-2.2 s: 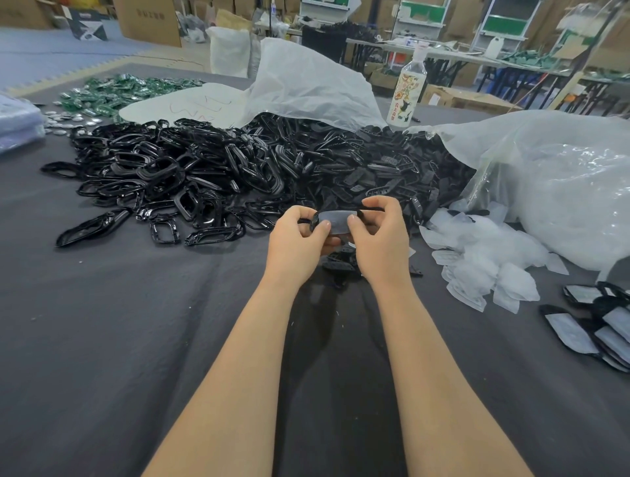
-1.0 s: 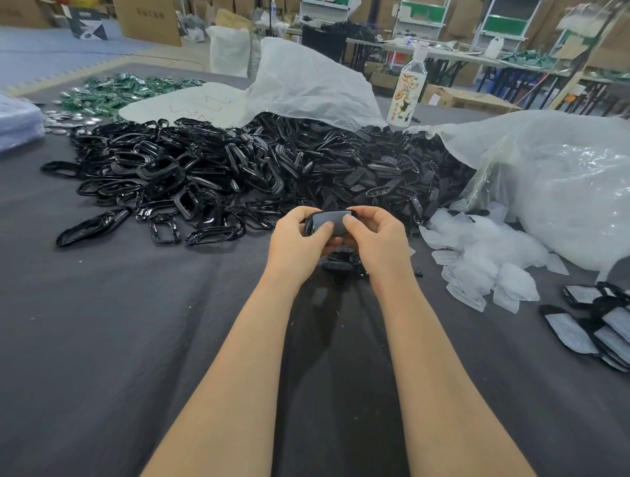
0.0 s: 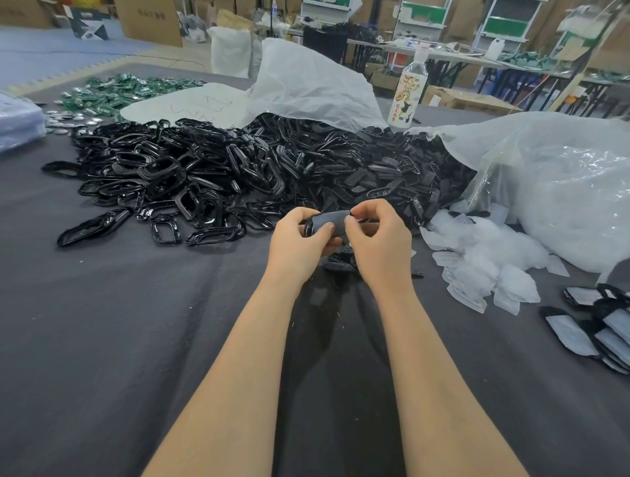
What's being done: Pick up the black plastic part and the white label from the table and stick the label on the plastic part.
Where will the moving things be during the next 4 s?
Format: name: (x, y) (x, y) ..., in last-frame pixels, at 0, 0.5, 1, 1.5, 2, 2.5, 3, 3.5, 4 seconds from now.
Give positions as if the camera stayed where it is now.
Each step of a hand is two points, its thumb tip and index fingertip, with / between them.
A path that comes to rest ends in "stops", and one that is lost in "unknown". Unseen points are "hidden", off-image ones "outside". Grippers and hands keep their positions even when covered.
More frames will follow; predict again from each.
black plastic oval part: (330, 223) (327, 221) (327, 218) (327, 222) (316, 218) (323, 215) (333, 215) (332, 219) (331, 221)
translucent white label: (332, 222) (329, 217) (330, 213) (333, 216) (322, 210) (327, 209) (338, 212) (336, 217) (334, 219)
left hand: (329, 224)/(328, 215) (329, 220)/(327, 212) (334, 216)/(329, 216) (337, 218)/(336, 220) (323, 213)/(320, 210) (328, 211)/(327, 208) (337, 216)/(338, 211) stops
right hand: (350, 217)/(351, 211) (344, 215)/(351, 210) (345, 214)/(348, 203) (341, 217)/(344, 211) (336, 217)/(336, 211) (345, 207)/(344, 205) (350, 211)/(362, 206) (351, 213)/(350, 206) (351, 214)/(350, 208)

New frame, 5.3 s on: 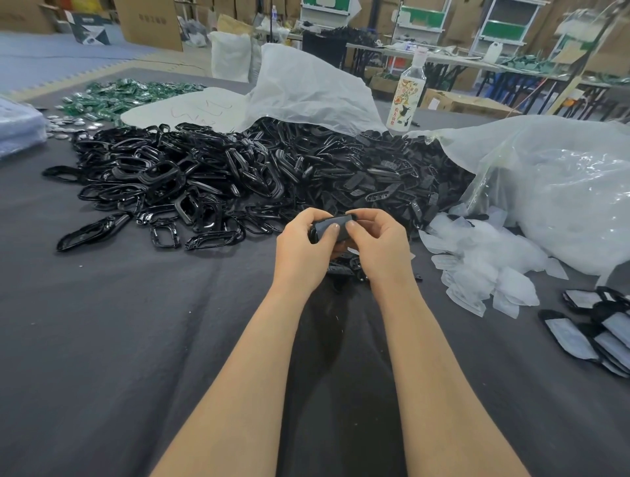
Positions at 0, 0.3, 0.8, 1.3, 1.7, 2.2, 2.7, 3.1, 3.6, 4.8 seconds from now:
left hand: (334, 223)/(337, 221) (333, 224)/(335, 221) (335, 224)/(338, 222) (333, 224)/(342, 224) (330, 227)/(347, 221) (324, 228)/(341, 220) (329, 231)/(336, 227) (328, 234)/(334, 226) (333, 236)/(334, 226) (325, 238)/(332, 218)

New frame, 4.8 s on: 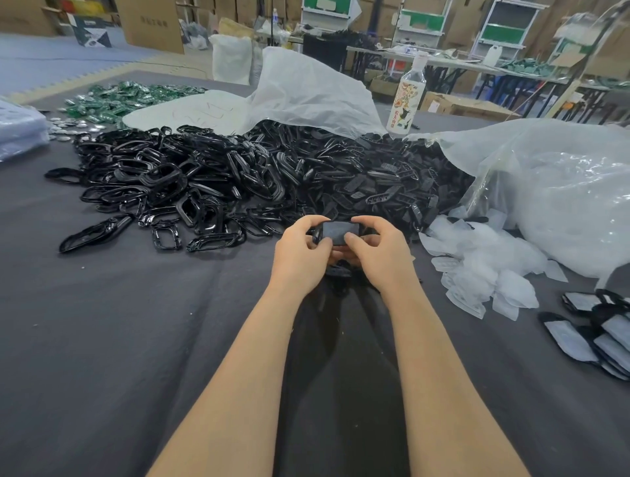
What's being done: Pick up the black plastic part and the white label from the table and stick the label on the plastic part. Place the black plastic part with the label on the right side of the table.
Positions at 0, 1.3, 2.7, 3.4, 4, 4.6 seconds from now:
black plastic oval part: (338, 233) (602, 323) hidden hidden hidden hidden
translucent white label: (340, 232) (603, 325) hidden hidden hidden hidden
black plastic oval part: hidden hidden (298, 209) (290, 222) (299, 225) (295, 221)
translucent white label: hidden (364, 249) hidden (358, 247) (353, 223) (369, 231)
left hand: (327, 240)/(333, 221) (576, 304)/(562, 293) (273, 201)/(288, 214) (277, 215)/(280, 219) (308, 223)/(299, 215) (292, 222)/(286, 213)
right hand: (348, 236)/(348, 221) (626, 335)/outside (317, 216)/(310, 203) (360, 242)/(355, 244) (357, 228)/(357, 224) (342, 249)/(348, 236)

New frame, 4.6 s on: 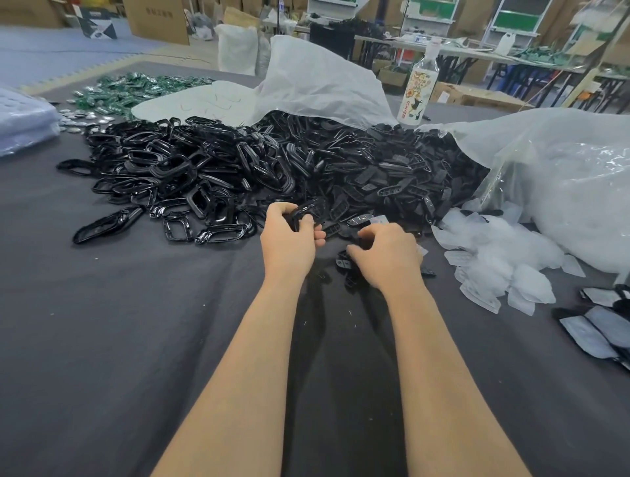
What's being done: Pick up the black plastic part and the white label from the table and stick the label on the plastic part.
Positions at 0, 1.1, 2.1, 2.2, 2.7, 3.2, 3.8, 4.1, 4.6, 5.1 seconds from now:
black plastic oval part: (306, 212) (339, 217) (337, 214) (339, 218) (338, 225) (320, 216) (325, 220) (326, 220) (327, 218) (331, 218)
translucent white label: (380, 221) (380, 221) hidden hidden hidden (378, 225) (379, 229) (384, 224) (368, 206) (344, 218)
flat black plastic insert: (360, 245) (343, 216) (339, 213) (340, 217) (340, 225) (324, 215) (330, 220) (331, 219) (331, 217) hidden
left hand: (303, 214)/(297, 205) (337, 217)/(342, 205) (323, 207)/(340, 206) (323, 210)/(338, 211) (329, 220)/(334, 216) (310, 217)/(314, 209) (316, 218)/(318, 207) (316, 218)/(321, 207) (316, 217)/(319, 206) (320, 221)/(327, 206)
right hand: (352, 241)/(359, 229) (358, 208)/(361, 202) (350, 212)/(352, 205) (351, 214)/(354, 208) (350, 221)/(355, 215) (386, 229)/(387, 223) (371, 231)/(390, 227) (391, 218)/(390, 228) (370, 212)/(372, 204) (357, 216)/(351, 209)

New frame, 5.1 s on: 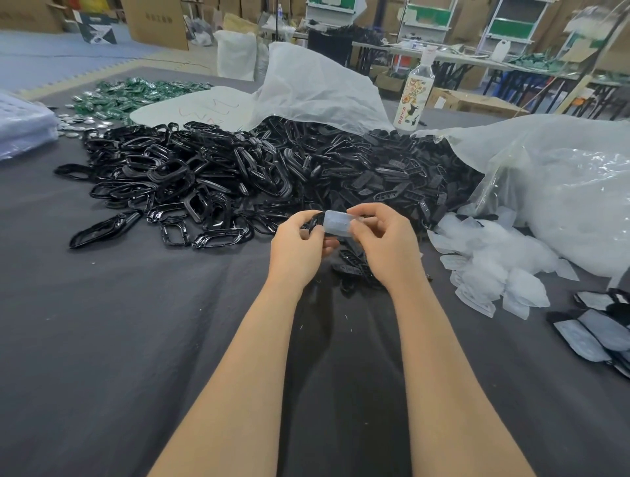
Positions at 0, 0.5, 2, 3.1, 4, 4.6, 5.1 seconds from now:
black plastic oval part: (328, 223) (339, 226) (342, 227) (336, 227) (338, 225) (345, 230) (349, 234)
translucent white label: (341, 223) (351, 224) (345, 226) (339, 226) (341, 224) (343, 230) (353, 233)
left hand: (316, 226)/(323, 211) (321, 226)/(338, 212) (334, 223)/(336, 214) (329, 231)/(333, 219) (326, 231)/(332, 216) (331, 241)/(342, 220) (341, 244)/(337, 234)
right hand: (353, 221)/(347, 214) (367, 215)/(363, 212) (358, 218)/(356, 215) (355, 226)/(353, 222) (355, 230)/(348, 227) (344, 224)/(345, 216) (341, 230)/(342, 225)

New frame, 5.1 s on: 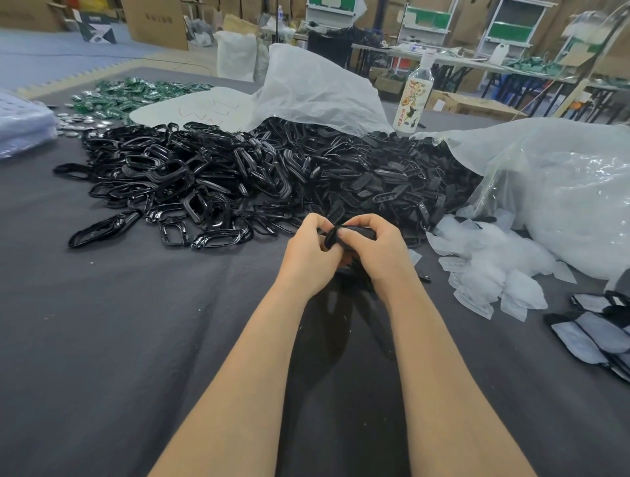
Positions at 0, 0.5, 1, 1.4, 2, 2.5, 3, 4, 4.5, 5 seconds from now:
black plastic oval part: (348, 235) (344, 232) (340, 231) (341, 232) (349, 231) (346, 228) (338, 225) (350, 227) (337, 228) (334, 229)
translucent white label: (352, 234) (346, 232) (342, 231) (345, 232) (351, 233) (349, 228) (340, 225) (349, 228) (341, 227) (338, 228)
left hand: (340, 245)/(336, 235) (333, 235)/(332, 227) (334, 230)/(328, 225) (334, 232)/(329, 227) (341, 232)/(337, 228) (338, 229)/(333, 224) (328, 227)/(325, 220) (337, 230)/(335, 224) (325, 229)/(325, 216) (328, 234)/(324, 218)
right hand: (340, 232)/(341, 227) (349, 222)/(348, 217) (347, 225)/(345, 221) (356, 229)/(350, 225) (345, 225)/(344, 223) (364, 224)/(347, 220) (354, 228)/(351, 224) (351, 220)/(345, 223) (351, 228)/(350, 224) (346, 236)/(344, 225)

